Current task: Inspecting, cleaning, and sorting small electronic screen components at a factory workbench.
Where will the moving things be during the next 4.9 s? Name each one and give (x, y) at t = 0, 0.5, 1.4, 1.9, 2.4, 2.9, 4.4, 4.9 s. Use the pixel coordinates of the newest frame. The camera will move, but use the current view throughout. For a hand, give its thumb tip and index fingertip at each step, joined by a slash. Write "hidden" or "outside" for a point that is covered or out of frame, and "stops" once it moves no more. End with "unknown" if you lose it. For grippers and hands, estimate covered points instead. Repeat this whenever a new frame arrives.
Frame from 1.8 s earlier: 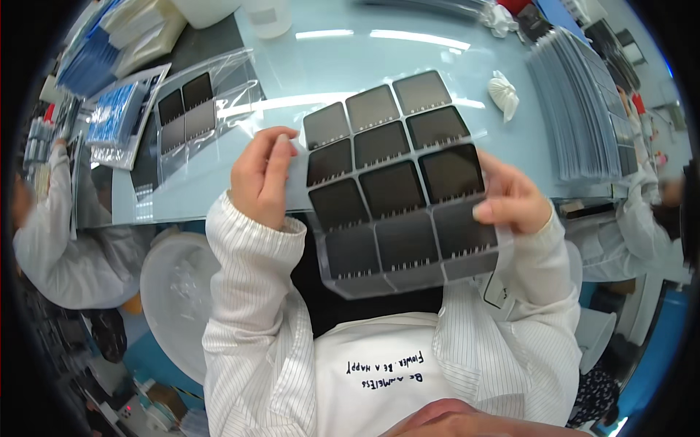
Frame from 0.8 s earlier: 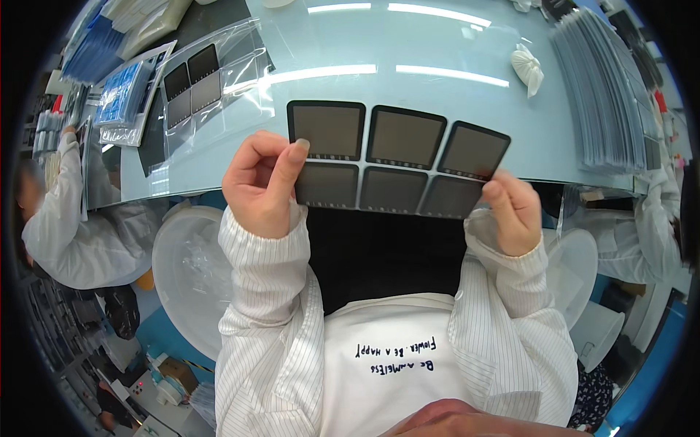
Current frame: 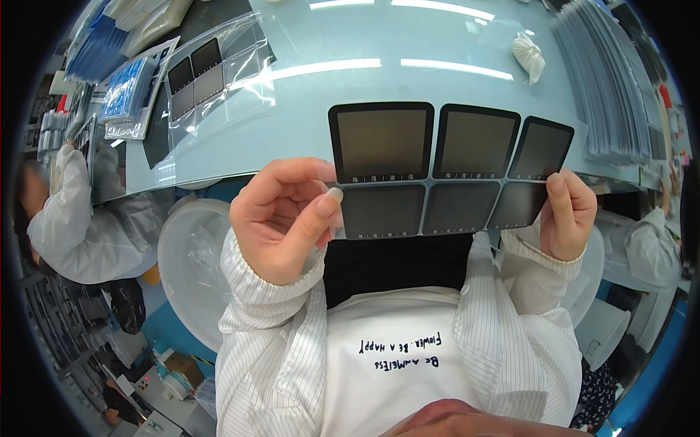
clear sheet with a full grid of dark panels: (465, 182) (461, 195) (417, 195) (395, 190) (410, 179) (420, 160) (491, 165) (497, 163)
dark screen panel: hidden hidden hidden hidden hidden hidden (454, 261) (434, 256)
left hand: (331, 195)/(327, 172) (324, 210)/(319, 186) (269, 198)/(268, 173) (255, 187)/(255, 162) (225, 189)/(274, 176) (270, 192)/(300, 185) (360, 232)/(351, 241) (360, 226)/(361, 226)
right hand: (552, 180)/(546, 202) (545, 191)/(536, 208) (517, 205)/(515, 210) (505, 213)/(501, 206) (531, 185)/(515, 174) (546, 163)/(544, 125) (595, 154)/(593, 124) (627, 137)/(625, 111)

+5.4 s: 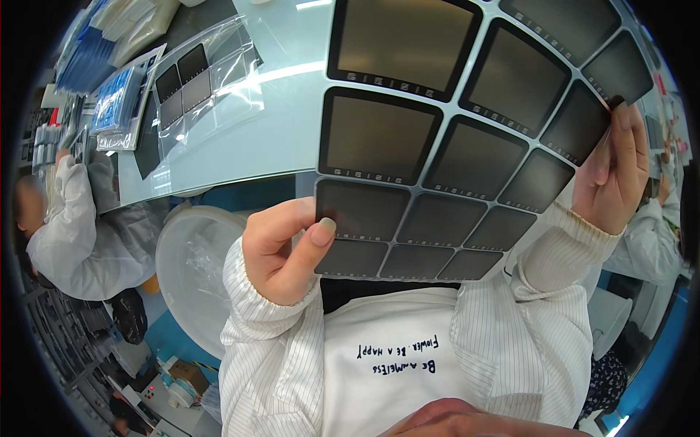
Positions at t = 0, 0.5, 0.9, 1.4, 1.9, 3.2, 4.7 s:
clear sheet with a full grid of dark panels: (472, 158) (437, 150) (415, 137) (381, 120) (417, 82) (501, 84) (429, 71)
dark screen panel: (352, 259) (324, 259) (315, 258) (305, 252) (302, 211) (369, 191) (334, 231)
dark screen panel: (416, 262) (395, 265) (386, 262) (376, 256) (396, 218) (458, 207) (410, 192)
left hand: (325, 229)/(340, 216) (285, 224)/(303, 214) (266, 219)/(285, 215) (240, 214)/(262, 203) (243, 212)/(268, 204) (335, 229)/(334, 228) (308, 210)/(309, 195)
right hand: (627, 125)/(624, 90) (620, 106)/(608, 64) (608, 81)/(591, 37) (584, 24)/outside unknown

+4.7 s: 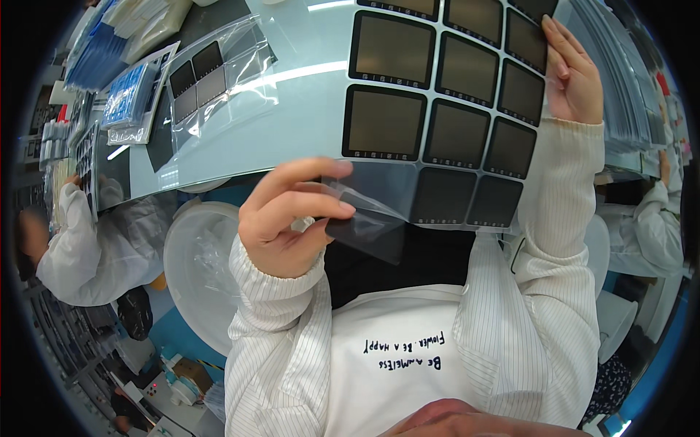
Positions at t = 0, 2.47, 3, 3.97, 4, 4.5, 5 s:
clear sheet with a full grid of dark panels: (465, 76) (463, 67) (465, 83) (433, 101) (435, 102) (436, 114) (420, 115)
dark screen panel: (443, 197) (435, 192) (444, 224) (417, 234) (420, 235) (426, 238) (414, 209)
left hand: (340, 212)/(346, 197) (335, 217)/(347, 219) (365, 252)/(366, 260) (344, 257)/(348, 264) (346, 258)/(350, 265) (366, 268)/(372, 269) (366, 235)/(373, 240)

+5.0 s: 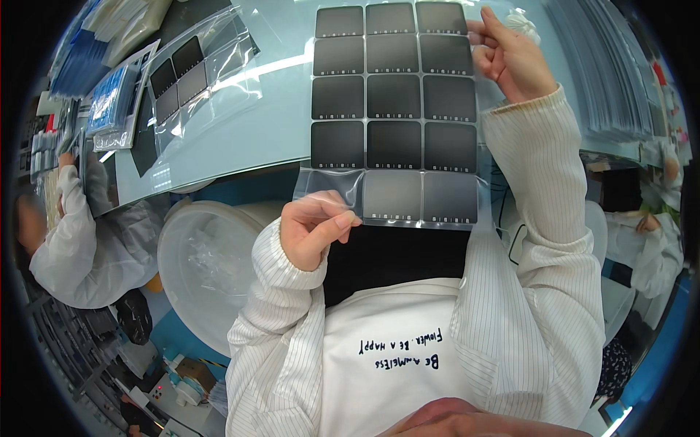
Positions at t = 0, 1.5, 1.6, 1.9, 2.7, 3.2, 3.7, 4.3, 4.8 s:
clear sheet with a full grid of dark panels: (394, 97) (388, 63) (388, 64) (392, 63) (391, 58) (398, 48) (396, 43) (394, 33) (394, 33)
dark screen panel: (392, 194) (381, 171) (381, 172) (392, 162) (190, 128) (286, 215) hidden hidden hidden
left hand: (344, 223)/(352, 227) (403, 184)/(385, 132) (400, 180)/(383, 131) (395, 170)/(389, 148) (179, 138)/(189, 142) (266, 201)/(268, 207) (197, 150)/(200, 151) (235, 185)/(239, 176) (188, 98)/(143, 99)
right hand: (482, 18)/(465, 26) (429, 170)/(414, 159) (425, 171)/(410, 159) (432, 163)/(419, 156) (449, 145)/(441, 151) (460, 134)/(466, 162) (474, 126)/(480, 151) (476, 114)/(511, 150) (497, 123)/(521, 164)

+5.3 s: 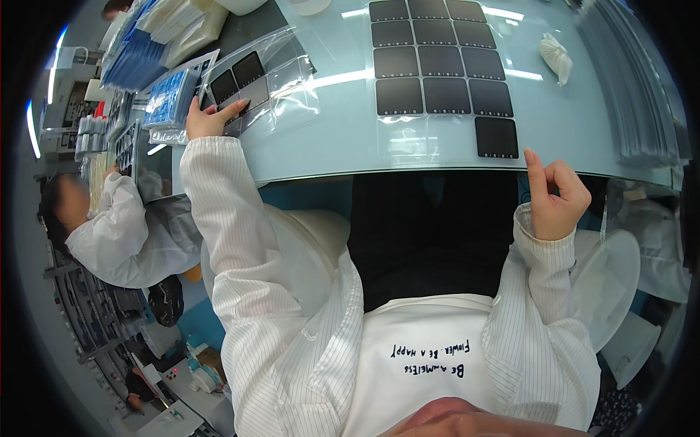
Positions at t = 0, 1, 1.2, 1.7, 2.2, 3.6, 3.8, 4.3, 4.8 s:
clear film with a few dark panels: (262, 87) (256, 105) (220, 157) (316, 238) (311, 242) (339, 237) (345, 234) (352, 224) (349, 249)
dark screen panel: (255, 93) (250, 101) (196, 160) (358, 267) (391, 276) (436, 129) (438, 128) stops
dark screen panel: (230, 107) (209, 122) (144, 187) (323, 266) (348, 267) (333, 251) (338, 251) (355, 236) (395, 270)
left hand: (245, 103)/(200, 100) (207, 129)/(198, 119) (138, 197)/(125, 170) (296, 306)/(307, 294) (288, 285)/(313, 285) (277, 271)/(285, 247) (280, 273)/(289, 249) (294, 260)/(311, 243) (356, 296)/(381, 279)
right hand: (531, 153)/(551, 189) (518, 146)/(539, 177) (517, 150)/(538, 183) (372, 309)/(348, 226) (394, 312)/(369, 241) (450, 150)/(449, 126) (451, 148)/(451, 126) (446, 225)/(454, 170) (385, 316)/(363, 237)

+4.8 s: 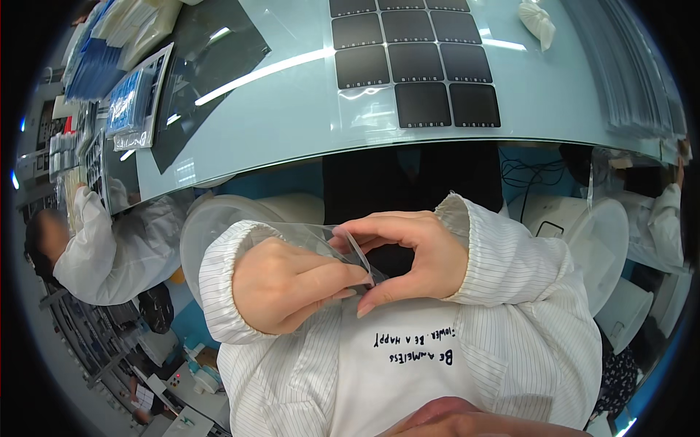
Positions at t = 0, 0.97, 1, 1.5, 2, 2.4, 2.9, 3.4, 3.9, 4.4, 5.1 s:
clear sheet with a full grid of dark panels: (408, 27) (408, 27) (408, 27) (408, 27) (408, 27) (408, 27) (408, 27) (394, 45) (407, 53) (422, 64) (436, 62)
clear film with a few dark panels: (323, 246) (185, 143) (179, 119) (203, 69) stops
dark screen panel: (422, 105) (422, 105) (422, 105) (422, 105) (422, 105) (422, 105) (422, 105) (399, 111) (396, 135) (401, 145) (438, 158)
dark screen panel: (374, 265) (411, 178) (410, 168) (355, 116) (356, 117) (361, 116) (361, 116) (342, 113) (338, 130) (341, 140) (383, 156)
wadded white cloth: (536, 22) (536, 22) (536, 22) (536, 22) (536, 22) (536, 22) (527, 23) (483, 67) (535, 47) (544, 51) (544, 51)
left hand: (335, 295)/(360, 276) (109, 169)/(84, 139) (105, 151)/(79, 126) (161, 91)/(135, 92) (315, 103)/(306, 57) (329, 113)/(332, 59) (319, 114)/(323, 59) (307, 109)/(319, 59) (304, 123)/(324, 67) (314, 118)/(329, 82) (296, 117)/(316, 74)
right hand: (369, 313)/(337, 230) (420, 201)/(397, 142) (418, 190)/(397, 129) (364, 142)/(370, 108) (371, 173)/(371, 113) (546, 88)/(549, 56) (523, 33)/(532, 12) (511, 63)/(515, 43) (539, 52)/(548, 37) (548, 120)/(553, 113) (479, 183)/(466, 186)

